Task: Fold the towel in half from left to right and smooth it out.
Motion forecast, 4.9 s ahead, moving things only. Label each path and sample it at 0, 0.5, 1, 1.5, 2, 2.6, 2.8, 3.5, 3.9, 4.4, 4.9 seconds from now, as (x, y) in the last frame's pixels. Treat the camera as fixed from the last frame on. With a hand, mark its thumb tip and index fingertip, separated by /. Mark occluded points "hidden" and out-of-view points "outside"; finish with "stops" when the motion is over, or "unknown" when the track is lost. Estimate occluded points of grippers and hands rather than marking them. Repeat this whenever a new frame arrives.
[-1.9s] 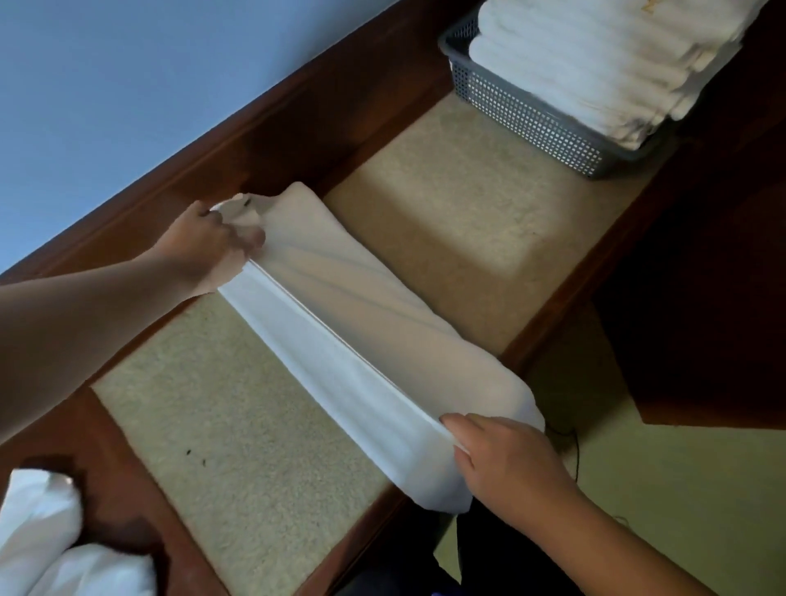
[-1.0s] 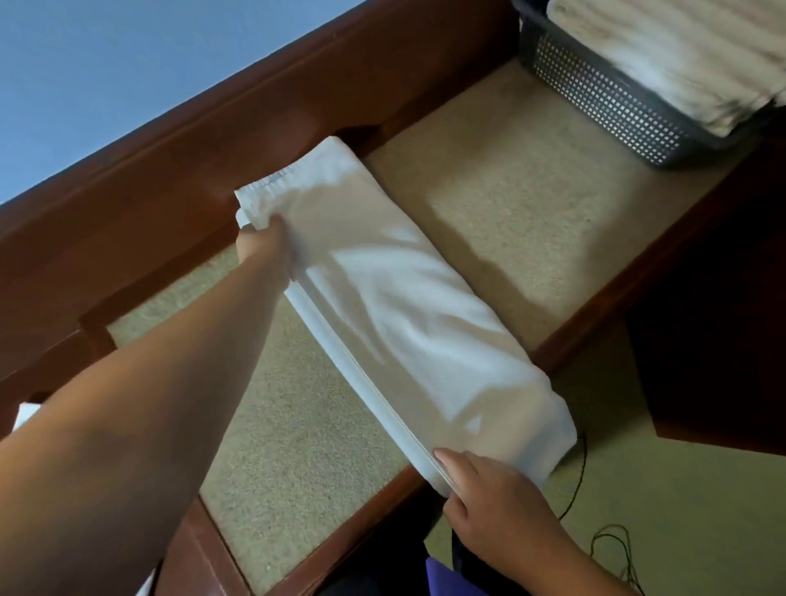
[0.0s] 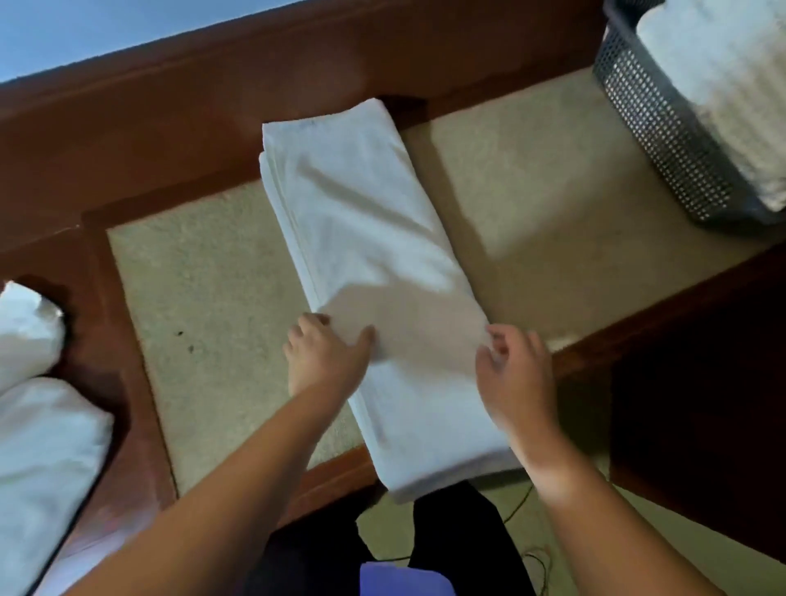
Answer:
white hotel towel with gold lettering: (387, 295) (399, 301) (394, 296) (394, 293) (385, 297) (400, 307) (404, 312) (424, 350) (439, 361) (444, 302) (377, 243)
left hand: (369, 328)/(324, 324) (353, 365)/(338, 369) (480, 362)/(385, 312) (487, 363)/(391, 314) (466, 356)/(380, 312) (413, 411)/(367, 400) (418, 470)/(384, 491) (430, 497)/(413, 495) (421, 508)/(392, 485) (370, 488)/(387, 363) (292, 203)/(302, 235)
right hand: (483, 347)/(487, 329) (487, 325)/(488, 314) (388, 271)/(402, 217) (324, 182)/(353, 137) (283, 220)/(275, 182) (501, 388)/(501, 356) (523, 433)/(518, 421) (532, 459)/(516, 453) (570, 437)/(564, 389) (592, 315)/(558, 285) (421, 167)/(421, 182)

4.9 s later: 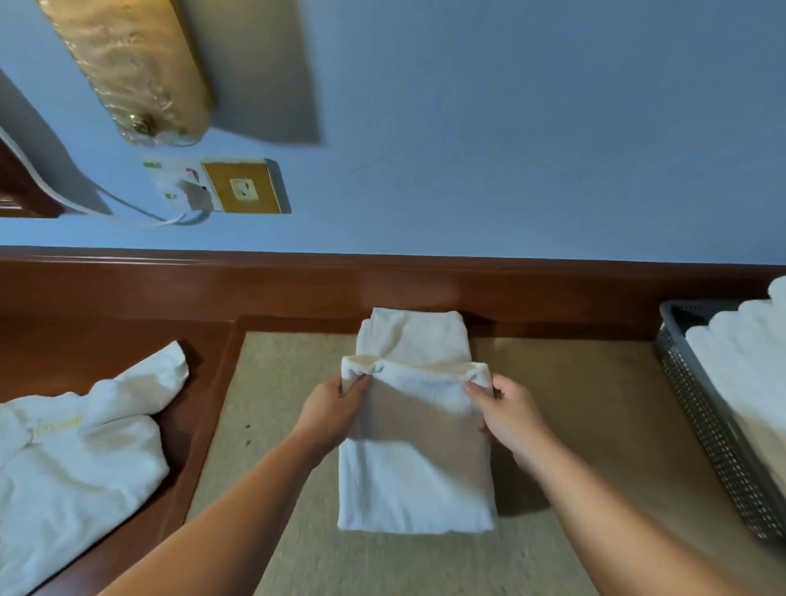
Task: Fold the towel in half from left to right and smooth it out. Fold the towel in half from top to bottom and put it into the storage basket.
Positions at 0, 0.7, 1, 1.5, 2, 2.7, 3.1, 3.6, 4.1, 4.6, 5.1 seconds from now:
white hotel towel with gold lettering: (415, 424) (421, 388) (418, 390) (415, 379) (414, 382) (433, 399) (452, 458) (430, 449) (477, 474) outside outside
left hand: (369, 374)/(366, 395) (377, 313)/(357, 315) (413, 344)/(404, 318) (412, 399)/(400, 369) (409, 469)/(392, 402) (370, 422)/(372, 398) (388, 341)/(377, 348) (394, 431)/(382, 457) (439, 446)/(421, 456) outside outside
right hand: (467, 383)/(465, 392) (460, 320)/(476, 313) (424, 349)/(433, 326) (422, 399)/(427, 366) (436, 446)/(443, 407) (509, 435)/(498, 404) (519, 345)/(522, 335) (486, 440)/(488, 454) (535, 430)/(537, 460) outside outside

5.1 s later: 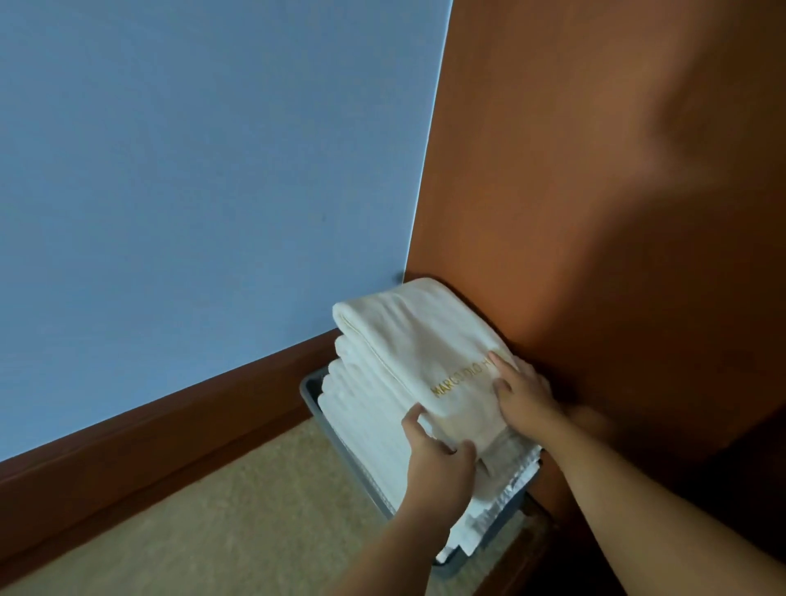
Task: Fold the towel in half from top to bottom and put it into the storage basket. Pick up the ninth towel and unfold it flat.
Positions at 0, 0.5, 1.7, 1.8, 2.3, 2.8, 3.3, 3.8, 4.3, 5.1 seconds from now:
white hotel towel with gold lettering: (436, 362) (434, 342) hidden hidden hidden hidden hidden hidden hidden (374, 426)
left hand: (467, 446)/(426, 404) (415, 342)/(403, 299) unknown
right hand: (497, 378)/(488, 354) (419, 352)/(440, 328) unknown

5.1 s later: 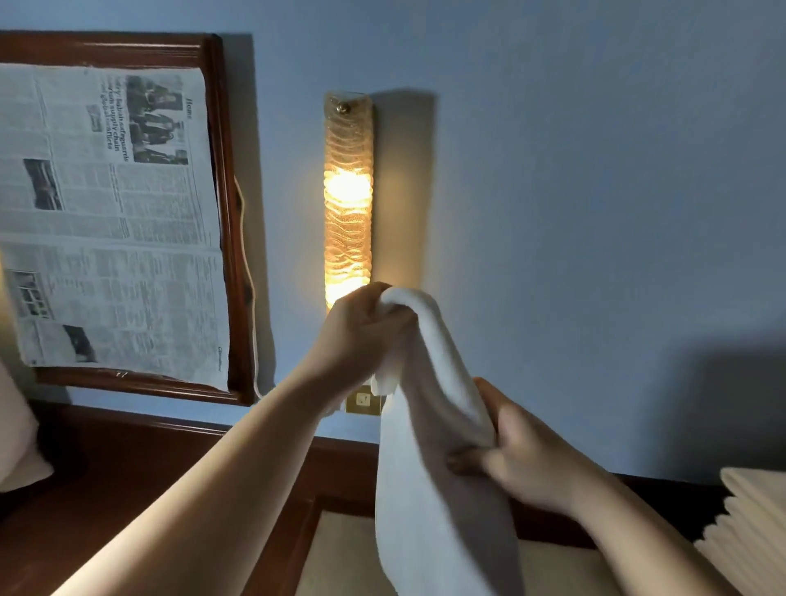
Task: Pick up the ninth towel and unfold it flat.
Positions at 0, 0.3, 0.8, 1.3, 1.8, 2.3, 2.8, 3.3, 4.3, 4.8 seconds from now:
white hotel towel with gold lettering: (442, 473) (416, 494) (435, 487) (502, 518) (620, 588) outside outside outside outside outside
left hand: (409, 308)/(416, 310) (454, 299)/(448, 302) (390, 273)/(364, 270) (474, 328)/(477, 324) (640, 432)/(581, 453) outside outside outside outside outside
right hand: (451, 459)/(439, 403) (475, 356)/(463, 369) (439, 333)/(447, 391) (561, 370)/(546, 415) (713, 410)/(711, 431) outside outside outside outside outside

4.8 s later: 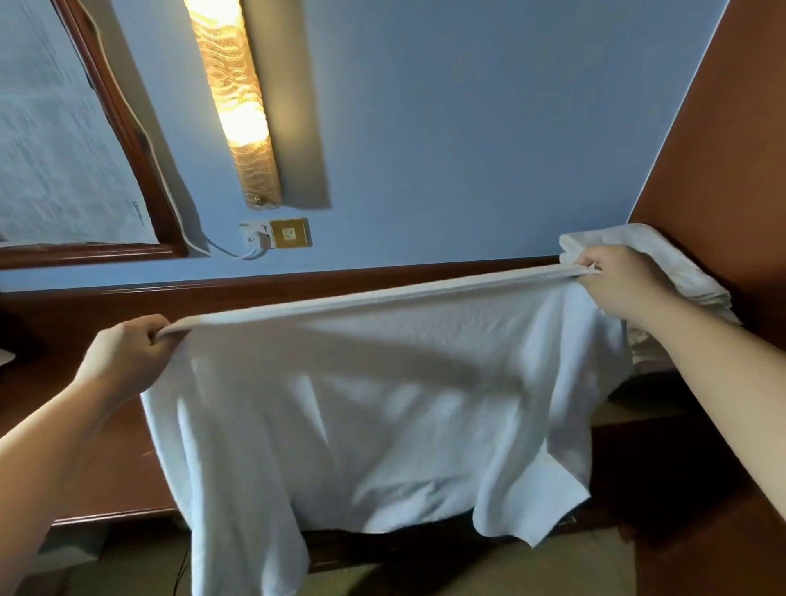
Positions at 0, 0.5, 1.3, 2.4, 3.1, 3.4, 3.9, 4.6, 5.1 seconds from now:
white hotel towel with gold lettering: (381, 412) (368, 410) (447, 398) (401, 364) (399, 360) (394, 360) (399, 365) (375, 365) (396, 376)
left hand: (188, 327)/(170, 353) (117, 275)/(107, 312) (475, 274)/(443, 284) (377, 205)/(348, 218) (354, 205)/(325, 219) (368, 218)/(335, 225) (370, 244)/(338, 256) (342, 233)/(323, 247) (412, 269)/(371, 275)
right hand: (582, 274)/(586, 288) (614, 297)/(626, 310) (464, 198)/(477, 214) (517, 233)/(521, 210) (481, 196)/(496, 195) (478, 192)/(491, 199) (479, 199)/(496, 220) (469, 186)/(495, 211) (417, 195)/(445, 207)

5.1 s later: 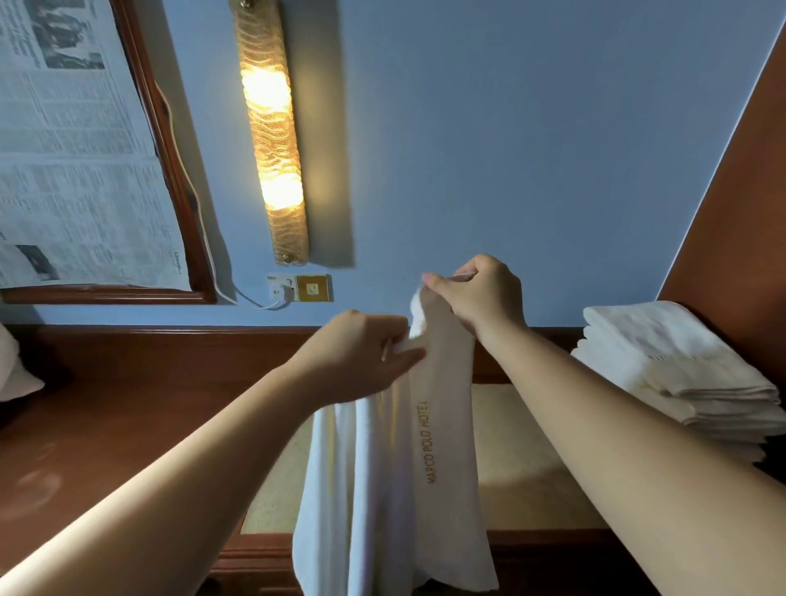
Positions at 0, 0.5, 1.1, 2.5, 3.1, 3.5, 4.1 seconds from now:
white hotel towel with gold lettering: (395, 461) (396, 452) (388, 438) (393, 417) (431, 426) (434, 413) (423, 422)
left hand: (420, 348)/(378, 351) (412, 327)/(400, 312) (408, 274)/(396, 279) (386, 271)/(390, 286) (400, 276)/(383, 302) (392, 260)/(397, 267) (456, 304)/(423, 279)
right hand: (430, 273)/(458, 285) (422, 300)/(426, 277) (441, 302)/(442, 311) (432, 299)/(439, 311) (435, 255)/(430, 270) (427, 277)/(437, 284) (429, 271)/(436, 294)

